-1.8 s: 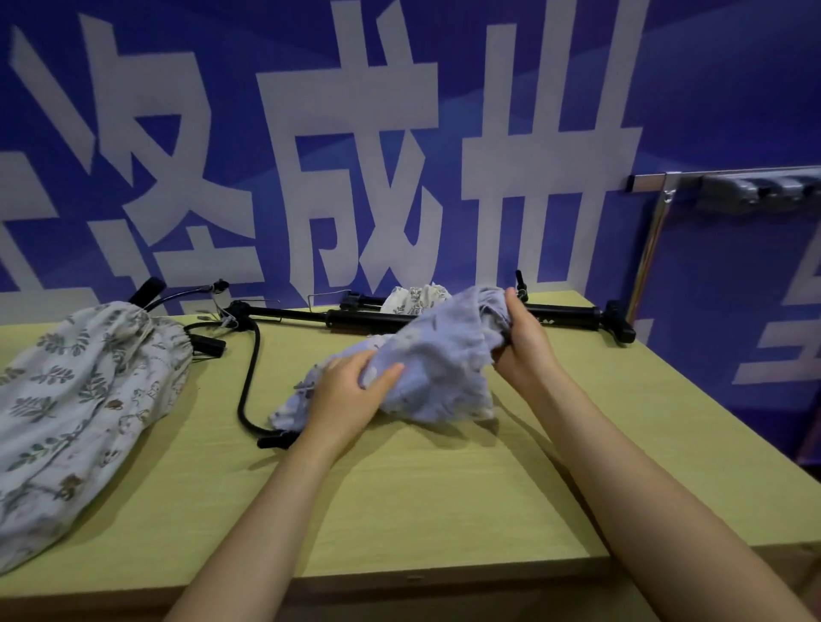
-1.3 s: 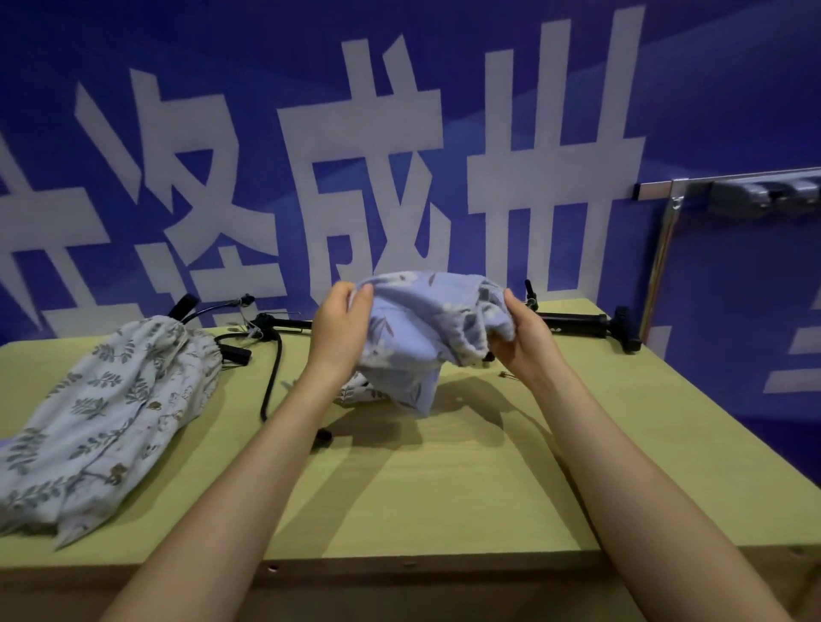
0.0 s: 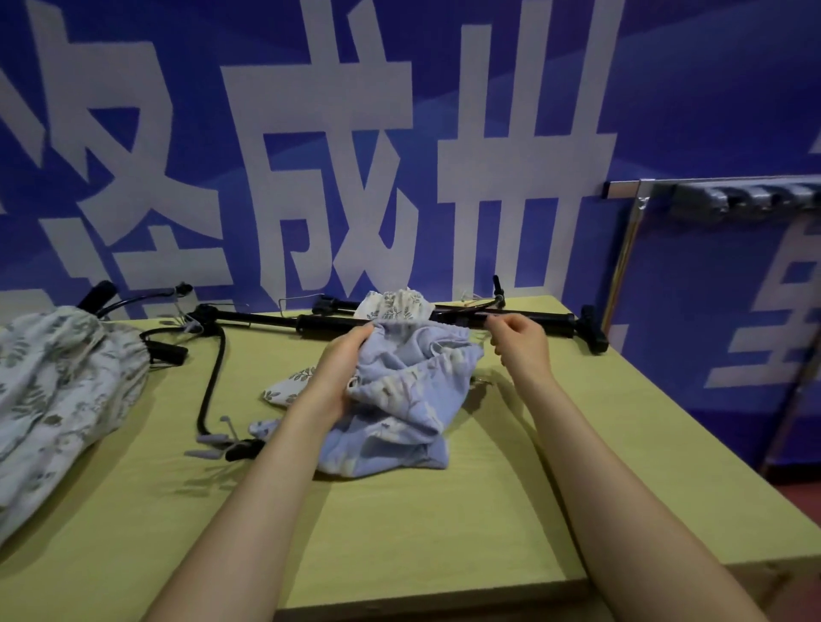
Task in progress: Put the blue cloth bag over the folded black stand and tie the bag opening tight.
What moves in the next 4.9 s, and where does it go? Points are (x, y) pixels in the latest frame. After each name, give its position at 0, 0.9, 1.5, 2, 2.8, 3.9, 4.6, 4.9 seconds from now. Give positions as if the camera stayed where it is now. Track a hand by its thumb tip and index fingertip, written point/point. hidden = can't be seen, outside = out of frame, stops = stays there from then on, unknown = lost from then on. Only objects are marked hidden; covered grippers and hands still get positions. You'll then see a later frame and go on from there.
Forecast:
blue floral drawstring bag: (398, 398) (399, 402) (407, 410) (390, 385) (490, 423) (475, 437) stops
black pump-like stand with hose: (323, 324) (323, 324) (323, 324) (323, 324) (323, 324) (328, 327) (345, 322) (342, 334)
left hand: (374, 325)/(388, 342) (391, 336)/(404, 352) (384, 329)/(397, 335) (330, 304)/(349, 300) (471, 416)/(465, 420) (263, 394)/(274, 393) (229, 416)/(215, 385) (229, 416)/(220, 419)
right hand: (489, 317)/(483, 330) (495, 346)/(497, 366) (429, 372)/(430, 387) (450, 347)/(465, 361) (572, 383)/(572, 392) (424, 326)/(435, 352) (427, 318)/(441, 340) (417, 340)/(424, 353)

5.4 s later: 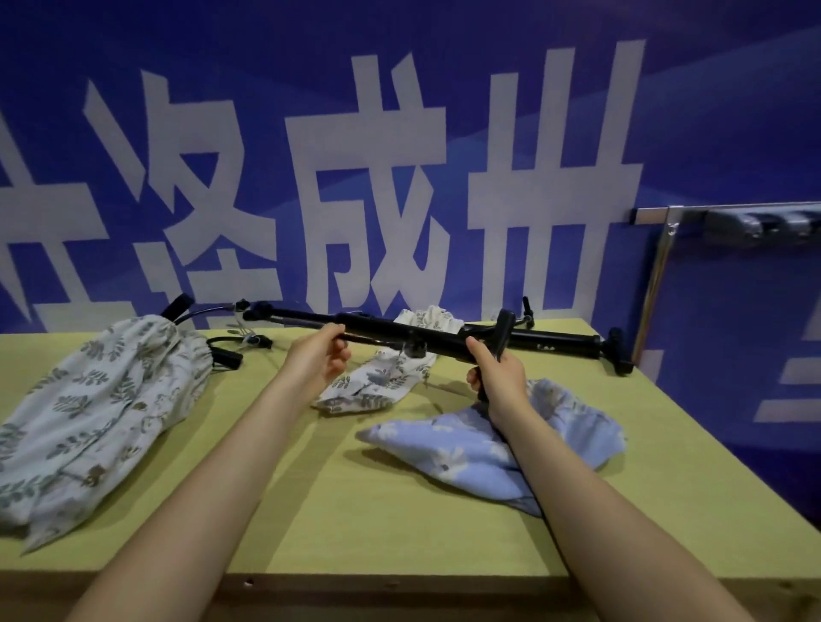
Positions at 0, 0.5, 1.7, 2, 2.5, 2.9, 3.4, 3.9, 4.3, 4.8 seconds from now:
black pump-like stand with hose: (382, 331) (366, 278) (353, 287) (339, 301) (377, 301) (385, 287) (389, 299) (411, 281) (351, 308) (262, 315)
left hand: (347, 330)/(345, 337) (382, 298)/(407, 305) (179, 218)/(139, 210) (186, 237)/(177, 255) (227, 240)/(241, 229) (277, 213)/(262, 209) (266, 230)/(280, 245) (309, 226)/(299, 218) (385, 308)/(393, 308) (309, 301)/(312, 301)
right hand: (468, 339)/(471, 353) (474, 325)/(470, 340) (494, 335)/(495, 351) (491, 338)/(489, 354) (498, 334)/(498, 349) (502, 329)/(499, 344) (493, 326)/(491, 340) (496, 323)/(492, 336) (465, 325)/(447, 335) (398, 367)/(412, 380)

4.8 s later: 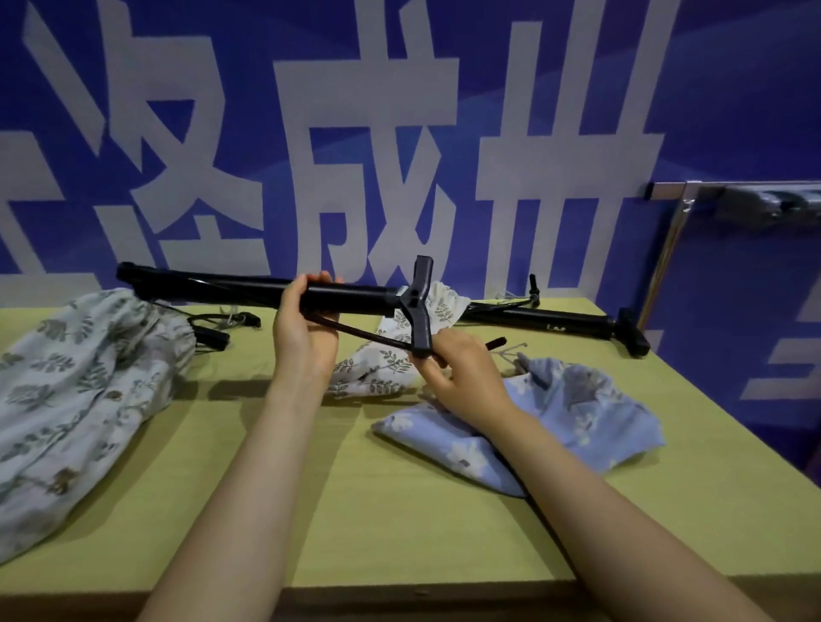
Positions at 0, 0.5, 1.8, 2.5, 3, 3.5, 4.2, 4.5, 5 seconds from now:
blue floral drawstring bag: (539, 423) (539, 423) (539, 423) (539, 423) (539, 423) (539, 423) (539, 423) (539, 423) (530, 454)
black pump-like stand with hose: (276, 292) (236, 310) (294, 300) (317, 293) (320, 303) (337, 298) (475, 191) (612, 202) (619, 312)
left hand: (313, 276)/(316, 275) (278, 283)/(284, 285) (313, 271)/(330, 284) (351, 275)/(367, 281) (326, 277)/(346, 286) (333, 275)/(365, 290) (403, 315)/(425, 336) (502, 372)/(509, 385) (497, 461)/(512, 463)
right hand: (415, 351)/(428, 365) (400, 357)/(411, 357) (427, 336)/(421, 338) (453, 315)/(443, 324) (443, 322)/(427, 334) (434, 335)/(433, 331) (594, 220)/(585, 240) (750, 234)/(738, 262) (764, 335)/(759, 357)

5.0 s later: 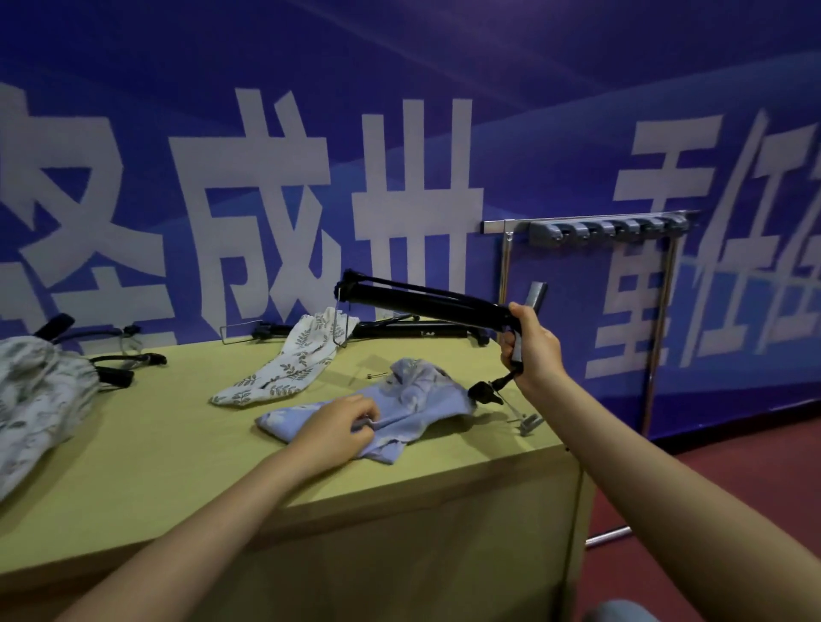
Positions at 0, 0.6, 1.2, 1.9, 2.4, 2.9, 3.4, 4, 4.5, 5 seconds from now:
blue floral drawstring bag: (385, 413) (296, 432) (318, 427) (313, 421) (338, 416) (313, 402) (267, 383) (286, 377) (293, 350) (299, 357)
black pump-like stand with hose: (430, 305) (429, 337) (464, 351) (464, 374) (416, 359) (348, 317) (281, 237) (236, 241) (253, 210) (277, 221)
left hand: (366, 427)/(377, 426) (387, 394)/(352, 383) (329, 393)/(323, 408) (327, 343)/(336, 351) (386, 328)/(391, 349) (315, 264)/(335, 275) (227, 140)/(259, 169) (154, 170)/(193, 186) (206, 165)/(211, 188) (228, 158)/(238, 177)
right hand: (507, 308)/(506, 321) (516, 334)/(508, 344) (576, 343)/(556, 346) (583, 351)/(557, 352) (471, 345)/(473, 356) (356, 269)/(362, 285) (310, 136)/(321, 176) (308, 301)/(311, 289) (337, 191)/(347, 209) (280, 159)/(298, 177)

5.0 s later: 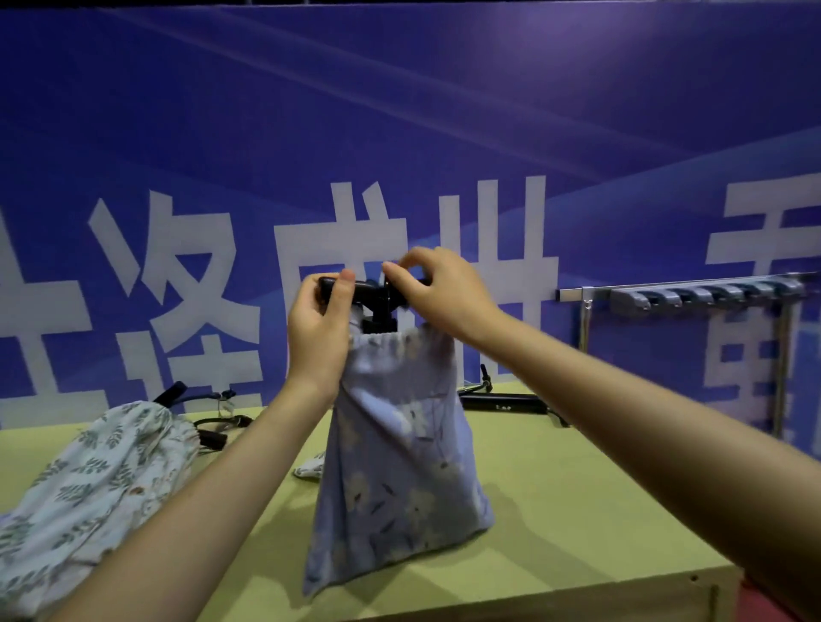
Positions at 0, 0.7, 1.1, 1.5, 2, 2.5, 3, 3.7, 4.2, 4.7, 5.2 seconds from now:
blue floral drawstring bag: (398, 455) (398, 471) (391, 456) (391, 448) (447, 430) (466, 450) (468, 447) (403, 461) (262, 465) (207, 503) (157, 489)
black pump-like stand with hose: (380, 318) (412, 329) (417, 321) (432, 316) (428, 301) (443, 312) (444, 310) (378, 315) (255, 316) (164, 339) (224, 389)
left hand: (343, 267)/(350, 283) (376, 343)/(342, 372) (334, 306)/(328, 337) (329, 302)/(342, 308) (343, 242)/(357, 249) (367, 286)/(377, 275) (393, 253)/(403, 249) (314, 261)/(326, 278) (146, 265)/(166, 282) (74, 330)/(94, 327) (82, 444)/(102, 454)
right hand: (385, 263)/(397, 274) (427, 263)/(429, 301) (434, 266)/(430, 309) (447, 270)/(452, 307) (413, 246)/(442, 277) (439, 250)/(467, 283) (443, 251)/(470, 287) (381, 212)/(376, 223) (204, 232)/(191, 226) (144, 450)/(174, 473) (152, 424)/(156, 441)

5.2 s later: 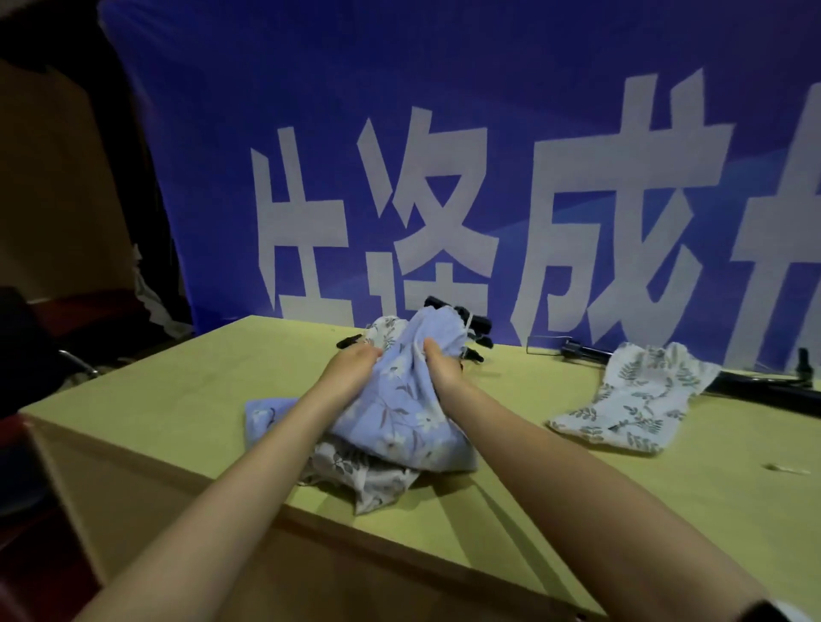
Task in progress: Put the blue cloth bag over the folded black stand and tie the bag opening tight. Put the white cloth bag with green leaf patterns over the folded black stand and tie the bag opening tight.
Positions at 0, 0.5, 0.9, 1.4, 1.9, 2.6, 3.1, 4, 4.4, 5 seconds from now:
blue floral drawstring bag: (408, 400) (413, 394) (390, 391) stops
black pump-like stand with hose: (464, 321) (468, 346) stops
white leaf-patterned drawstring bag: (638, 398) (638, 398) (638, 398) (703, 397) (777, 384) (780, 393) outside (802, 439) (794, 456) (809, 440)
left hand: (378, 350)/(389, 361) (406, 364)/(400, 356) (617, 395)/(616, 385) (634, 409)/(617, 417) (619, 357)/(627, 372) (604, 324)/(611, 335) (699, 374)/(704, 392) (672, 373)/(669, 378) (662, 392)/(670, 394) (697, 391)/(703, 399)
right hand: (422, 342)/(417, 359) (498, 394)/(492, 408) (742, 422)/(721, 434) (740, 420)/(718, 414) (767, 377)/(750, 384) (737, 393)/(712, 396) (756, 380)/(737, 378) (739, 386)/(722, 388) (731, 398)/(709, 400) (746, 388)/(719, 380)

